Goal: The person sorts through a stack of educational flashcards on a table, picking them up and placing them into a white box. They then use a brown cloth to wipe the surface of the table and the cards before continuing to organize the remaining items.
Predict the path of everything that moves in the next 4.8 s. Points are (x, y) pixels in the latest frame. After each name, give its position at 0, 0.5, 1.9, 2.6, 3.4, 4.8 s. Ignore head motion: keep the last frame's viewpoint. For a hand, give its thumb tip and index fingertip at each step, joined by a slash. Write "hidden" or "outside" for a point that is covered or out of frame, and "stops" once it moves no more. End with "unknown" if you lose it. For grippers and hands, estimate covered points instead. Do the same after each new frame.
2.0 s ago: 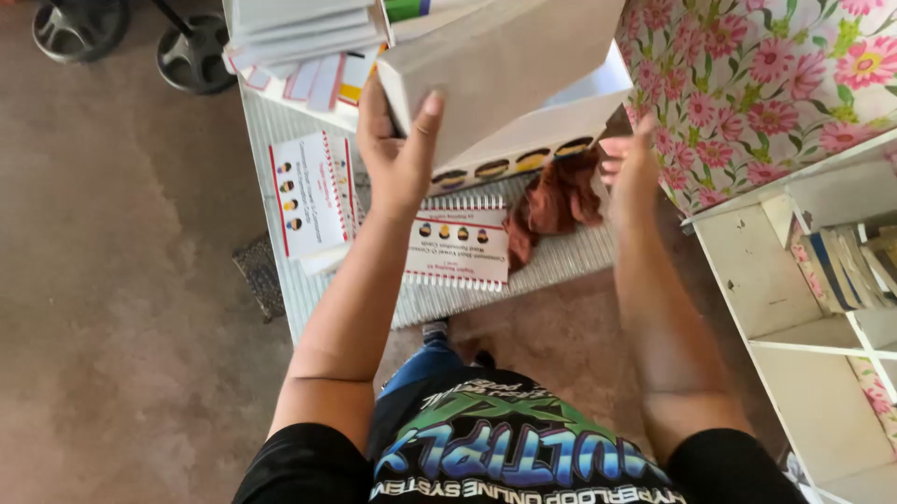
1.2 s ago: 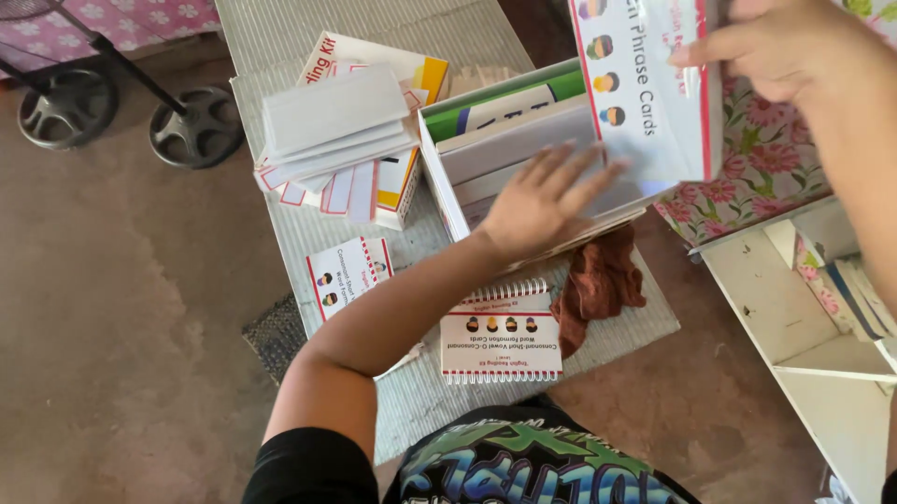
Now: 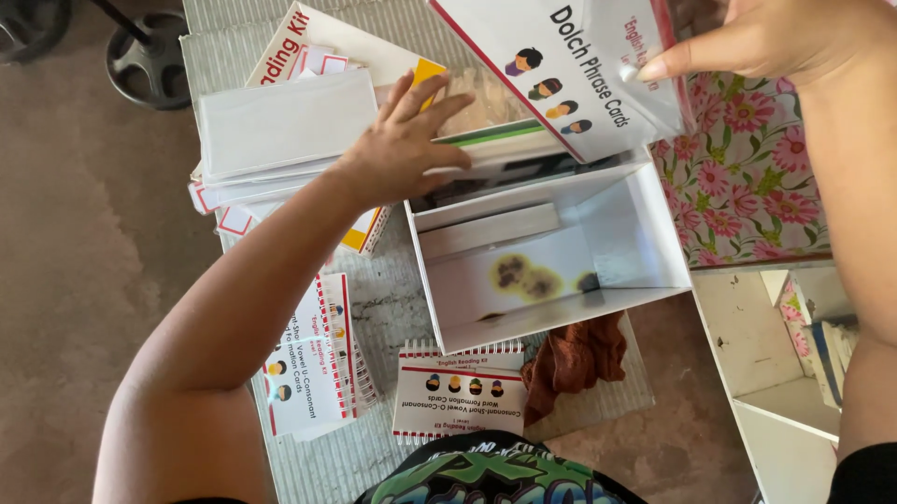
Dolch Phrase Cards pack: (575, 59) (537, 118) (496, 131) (474, 174) (470, 171) (611, 81)
large green-edged cards: (505, 147) (508, 173) hidden (512, 138) (494, 131) (515, 146)
left hand: (447, 175)/(458, 164) (456, 182)/(457, 171) (481, 195)/(460, 207) (421, 192)/(440, 167) (398, 187)/(404, 191) (488, 165)/(481, 161)
right hand: (667, 77)/(637, 35) (631, 142)/(585, 90) (576, 154)/(546, 99) (537, 171)/(507, 145) (522, 176)/(492, 148) (701, 71)/(719, 23)

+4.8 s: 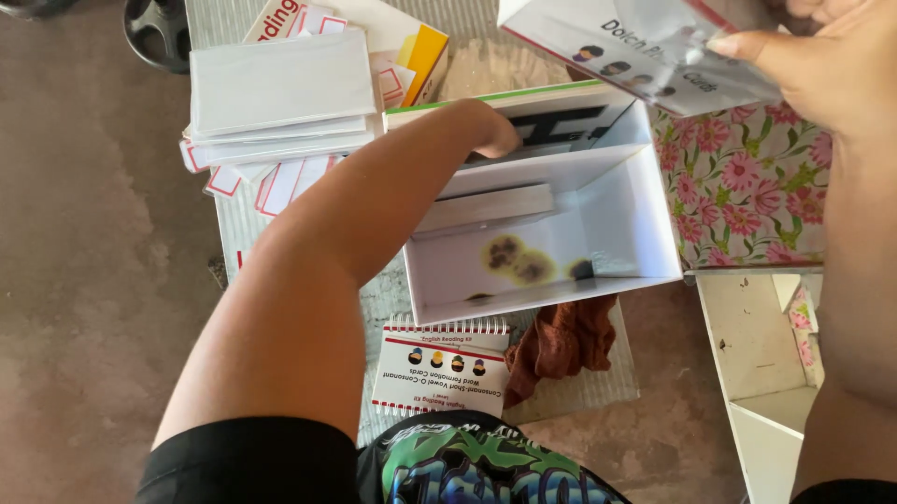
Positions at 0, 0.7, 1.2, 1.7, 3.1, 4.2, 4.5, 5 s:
Dolch Phrase Cards pack: (638, 45) (625, 81) (549, 68) (522, 84) (488, 99) (503, 128) (497, 130) hidden
large green-edged cards: (533, 115) (490, 116) (493, 128) (499, 135) hidden (529, 91) (526, 87) (538, 110)
left hand: (503, 135)/(496, 132) (492, 158)/(474, 141) (511, 155)/(509, 129) (507, 163)/(512, 137) (476, 193)/(470, 177) (455, 143)/(469, 118) (443, 124)/(440, 128) (453, 130)/(460, 125)
right hand: (732, 37)/outside (710, 110)/(717, 40) (648, 90)/(641, 22) (597, 109)/(598, 56) (560, 121)/(547, 76) (565, 133)/(541, 117) (544, 136)/(527, 114) (586, 139)/(606, 128)

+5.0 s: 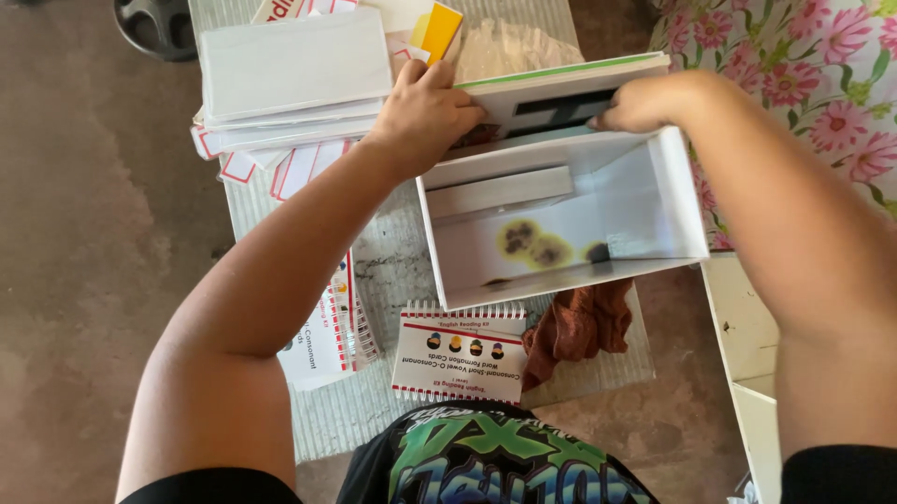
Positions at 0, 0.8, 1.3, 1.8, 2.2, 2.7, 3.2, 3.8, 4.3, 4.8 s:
thick stack of white flashcards: (294, 73) (294, 73) (294, 73) (294, 73) (294, 73) (356, 87) (345, 90) (351, 91) (351, 93) (328, 62)
left hand: (465, 119)/(472, 114) (420, 134)/(445, 106) (471, 166)/(407, 100) (441, 153)/(372, 96) (242, 131)/(200, 103) (242, 69)/(283, 87) (287, 91)/(297, 103) (306, 95)/(295, 94) (298, 91)/(297, 80) (261, 68)/(282, 74)
right hand: (599, 128)/(619, 116) (575, 147)/(588, 135) (598, 129)/(640, 32) (574, 137)/(633, 39) (441, 138)/(443, 69) (397, 56)/(454, 29) (383, 88)/(443, 68) (386, 99)/(445, 75) (391, 96)/(456, 90) (446, 141)/(446, 123)

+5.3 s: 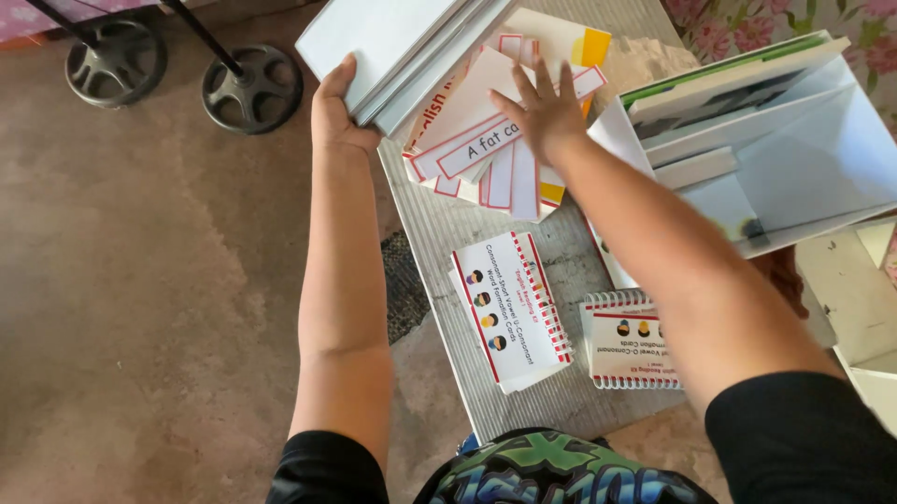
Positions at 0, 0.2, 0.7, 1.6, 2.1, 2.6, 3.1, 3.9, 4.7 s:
thick stack of white flashcards: (397, 42) (389, 50) (391, 58) (392, 66) (408, 57) (408, 52) (409, 54) (389, 49) (354, 50)
red-bordered sentence strips: (502, 140) (507, 140) (501, 142) (500, 129) (506, 117) (511, 85) (497, 62) (581, 63) (453, 116)
plain white flashcard: (476, 95) (481, 102) (479, 96) (490, 79) (490, 79) (499, 59) (513, 63) (538, 71) (419, 110)
left hand: (344, 62)/(356, 59) (335, 82)/(348, 81) (338, 92)/(348, 95) (352, 100)/(360, 102) (378, 79)/(387, 92) (380, 74)/(384, 93) (381, 77)/(385, 93) (358, 82)/(369, 84) (322, 80)/(337, 94)
right hand: (533, 128)/(494, 91) (561, 154)/(478, 127) (522, 141)/(482, 124) (523, 130)/(543, 110) (515, 128)/(527, 131) (481, 107)/(475, 117) (463, 100)/(494, 99) (562, 96)/(579, 79) (414, 135)/(443, 149)

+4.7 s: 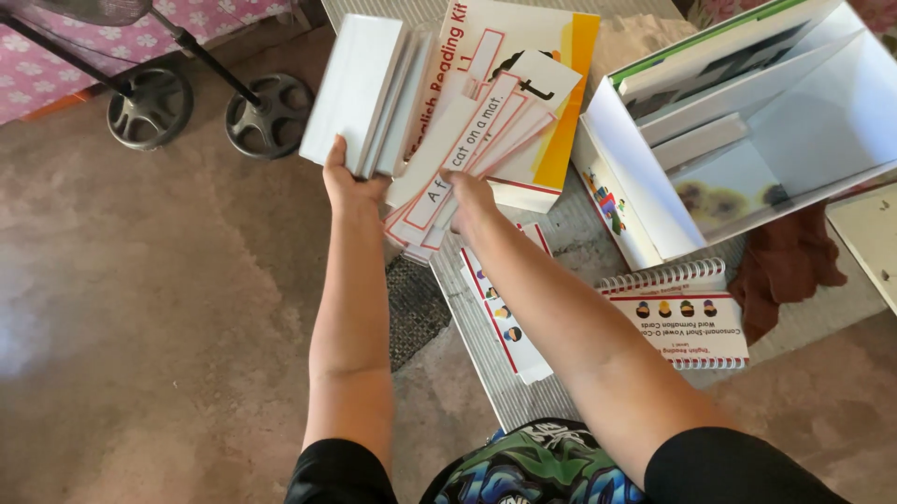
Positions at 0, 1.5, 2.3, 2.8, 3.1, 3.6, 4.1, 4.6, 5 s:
thick stack of white flashcards: (364, 92) (460, 108) stops
red-bordered sentence strips: (465, 151) (708, 113) (737, 140) (728, 151) (726, 177) (609, 239) (600, 280) (600, 288) (594, 314)
white "rat" flashcard: (544, 87) (544, 87) (527, 95) (543, 146) (574, 195) (505, 251) (524, 321) (577, 336) (612, 340)
plain white flashcard: (432, 147) (652, 135) (696, 151) (693, 170) (697, 194) (599, 293) (601, 330) (602, 342) hidden
left hand: (336, 130)/(352, 140) (502, 130)/(506, 94) (503, 133)/(504, 104) (521, 211)/(533, 156) (542, 213)/(565, 195) (459, 269)/(441, 262) (487, 322)/(467, 320) (526, 329)/(511, 322) (562, 313)/(550, 317)
right hand: (430, 169)/(460, 176) (683, 167)/(689, 134) (691, 198)/(710, 173) (692, 205)/(714, 180) (692, 216)/(716, 195) (601, 298)/(611, 265) (608, 323)/(607, 289) (607, 314)/(596, 288) (599, 297)/(585, 286)

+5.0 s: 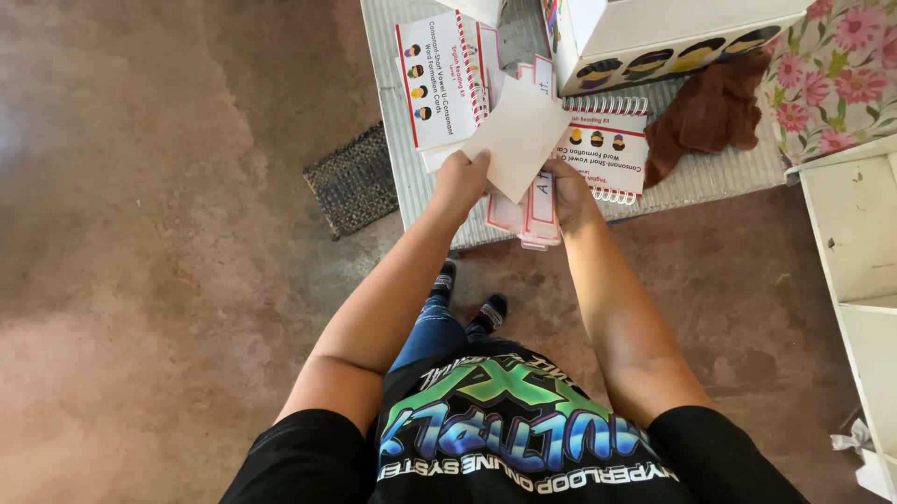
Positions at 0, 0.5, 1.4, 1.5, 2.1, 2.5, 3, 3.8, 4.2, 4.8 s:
red-bordered sentence strips: (537, 189) (532, 193) (538, 161) (540, 162) (539, 166) (528, 127) stops
white "rat" flashcard: (516, 137) (523, 129) (488, 114) (488, 104) (461, 93) (530, 131) (617, 161) (581, 159) (645, 157) (591, 175)
brown cloth: (706, 115) (706, 115) (706, 115) (706, 115) (706, 115) (706, 115) (706, 115) (699, 106) (612, 153) (693, 164)
left hand: (493, 148)/(485, 162) (490, 169)/(477, 160) (473, 132)/(460, 125) (472, 128)/(457, 120) (441, 102)/(430, 96) (467, 135)/(472, 126) (555, 152)/(551, 147) (538, 155)/(526, 147) (551, 141)/(541, 158) (532, 161)/(526, 167)
right hand: (541, 163)/(533, 155) (543, 160)/(543, 147) (523, 173)/(546, 149) (528, 165)/(535, 149) (536, 196)/(550, 168) (618, 116)/(588, 106) (669, 160)/(683, 153) (712, 104)/(740, 78) (602, 162)/(606, 120) (696, 170)/(703, 140)

